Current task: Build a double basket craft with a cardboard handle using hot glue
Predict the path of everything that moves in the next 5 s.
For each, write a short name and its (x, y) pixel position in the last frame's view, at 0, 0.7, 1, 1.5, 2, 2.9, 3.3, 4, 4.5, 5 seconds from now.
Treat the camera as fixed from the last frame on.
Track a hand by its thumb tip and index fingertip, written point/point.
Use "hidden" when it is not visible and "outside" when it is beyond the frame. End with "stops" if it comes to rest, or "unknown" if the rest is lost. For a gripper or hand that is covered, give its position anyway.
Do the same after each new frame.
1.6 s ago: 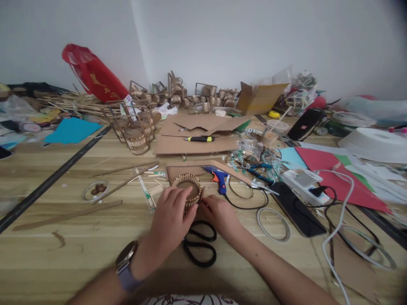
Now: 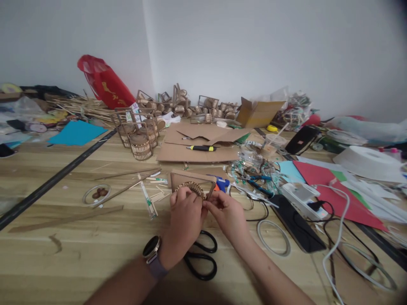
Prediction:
shallow round woven basket: (189, 191) (189, 193) (188, 194) (191, 203) (186, 199) (186, 199) (186, 199) (186, 199) (186, 199) (188, 188)
bent cardboard handle: (196, 175) (194, 179) (195, 176) (194, 176) (206, 178) (217, 193) (215, 196) (207, 196) (208, 195) (193, 175)
left hand: (204, 206)/(202, 207) (203, 205)/(202, 207) (195, 207)/(193, 205) (189, 196)/(195, 191) (211, 175)/(200, 185) (211, 178)/(202, 188) (211, 177)/(203, 187) (210, 177)/(204, 189) (209, 177)/(202, 187) (210, 204)/(203, 204)
right hand: (205, 202)/(203, 199) (205, 199)/(205, 202) (203, 198)/(207, 206) (202, 198)/(208, 207) (208, 200)/(210, 195) (212, 183)/(212, 194) (212, 181)/(208, 189) (209, 182)/(209, 184) (208, 182)/(207, 184) (212, 181)/(212, 180)

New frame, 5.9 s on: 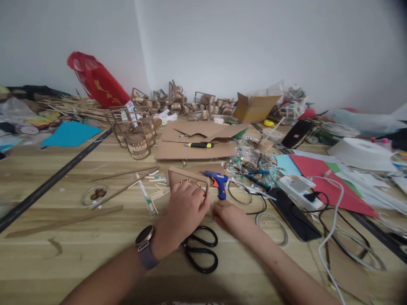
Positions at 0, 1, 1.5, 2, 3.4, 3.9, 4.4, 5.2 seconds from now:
shallow round woven basket: (189, 184) (195, 186) hidden hidden (183, 183) (183, 189) (184, 188) (180, 185)
short cardboard strip: (214, 219) hidden hidden hidden hidden (198, 194) stops
left hand: (204, 195)/(202, 202) (203, 191)/(199, 199) (203, 189)/(197, 197) (202, 188)/(197, 196) (200, 194)/(199, 198) (192, 202)/(193, 206) (194, 202)/(193, 202) (201, 198)/(201, 197)
right hand: (216, 217)/(217, 220) (205, 206)/(205, 213) (202, 205)/(199, 207) (201, 203)/(197, 193) (201, 203)/(198, 203) stops

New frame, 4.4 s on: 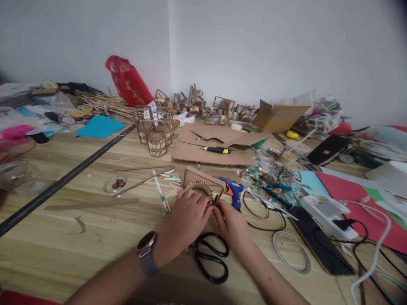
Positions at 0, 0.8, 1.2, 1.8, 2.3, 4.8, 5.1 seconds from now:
shallow round woven basket: (199, 191) (195, 187) (199, 193) (197, 198) (154, 210) (149, 212) (149, 212)
round woven base basket: hidden hidden hidden (205, 211) (205, 211) (197, 200) (198, 200)
short cardboard strip: (215, 200) (216, 199) (213, 204) (217, 203) (216, 203) (205, 207) (206, 207)
left hand: (209, 206)/(208, 206) (216, 204)/(216, 203) (205, 202)/(207, 199) (203, 208)/(202, 212) (154, 223)/(155, 231) (201, 214)/(198, 218) (200, 214)/(198, 218)
right hand: (214, 206)/(211, 208) (214, 206)/(213, 210) (212, 206)/(210, 208) (216, 206)/(215, 211) (213, 206)/(213, 212) (264, 304)/outside (238, 207)/(237, 201)

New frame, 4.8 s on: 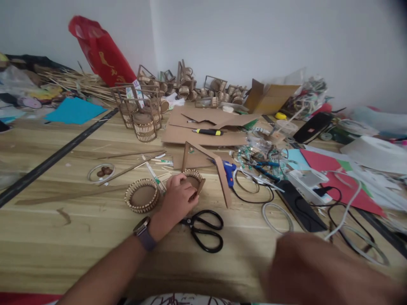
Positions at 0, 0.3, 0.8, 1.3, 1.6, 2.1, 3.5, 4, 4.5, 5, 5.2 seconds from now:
short cardboard strip: (200, 187) (201, 187) (201, 187) (201, 186) (205, 186) (201, 187) (189, 193) (193, 194) (195, 193) (192, 195) (191, 195)
left hand: (196, 194)/(194, 198) (195, 194)/(194, 198) (197, 194)/(194, 198) (194, 196)/(195, 196) (194, 196)/(194, 197) (197, 197)/(195, 197) (181, 192)/(189, 195) (192, 198)/(192, 197) (194, 197)/(191, 198) unknown
right hand: (262, 264)/(261, 275) (232, 184)/(230, 180) (217, 182)/(219, 178) (202, 189)/(201, 194) (206, 188)/(204, 191) (201, 189)/(201, 194) (196, 195)/(192, 198) (197, 194)/(195, 196) (198, 194)/(195, 195) (198, 193)/(196, 198) (196, 194)/(192, 197)

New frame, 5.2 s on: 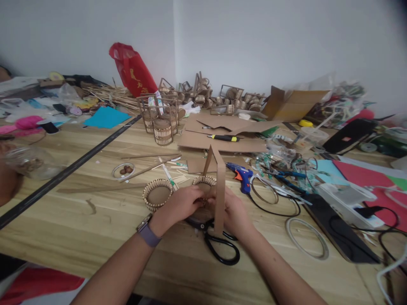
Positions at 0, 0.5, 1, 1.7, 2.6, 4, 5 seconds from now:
bent cardboard handle: (218, 156) (218, 156) (218, 156) (218, 156) (218, 156) (205, 142) (194, 134)
short cardboard strip: (205, 199) (205, 199) (206, 196) (209, 192) (210, 191) (204, 190) (202, 190)
blue hot glue gun: (242, 175) (242, 175) (242, 175) (244, 175) (250, 172) (257, 181) (237, 202)
left hand: (203, 201)/(209, 202) (202, 201)/(210, 200) (202, 204)/(209, 199) (207, 203)/(202, 205) (207, 202)/(202, 205) (200, 195)/(201, 202) (200, 193)/(200, 200)
right hand: (210, 198)/(206, 201) (211, 198)/(207, 203) (210, 199)/(205, 203) (242, 179)/(243, 185) (238, 189)/(240, 188) (244, 188)/(243, 186) (224, 207)/(227, 212)

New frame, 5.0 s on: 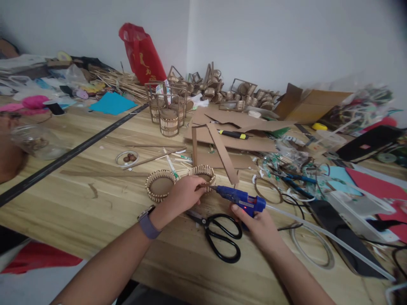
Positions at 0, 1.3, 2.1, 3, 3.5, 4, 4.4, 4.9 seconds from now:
bent cardboard handle: (203, 125) (203, 125) (203, 125) (203, 125) (191, 120) stops
right hand: (229, 205)/(231, 210) (230, 204)/(226, 203) (231, 204)/(226, 202) (229, 207)/(228, 209) (234, 206)/(233, 205) (230, 207)/(230, 209) stops

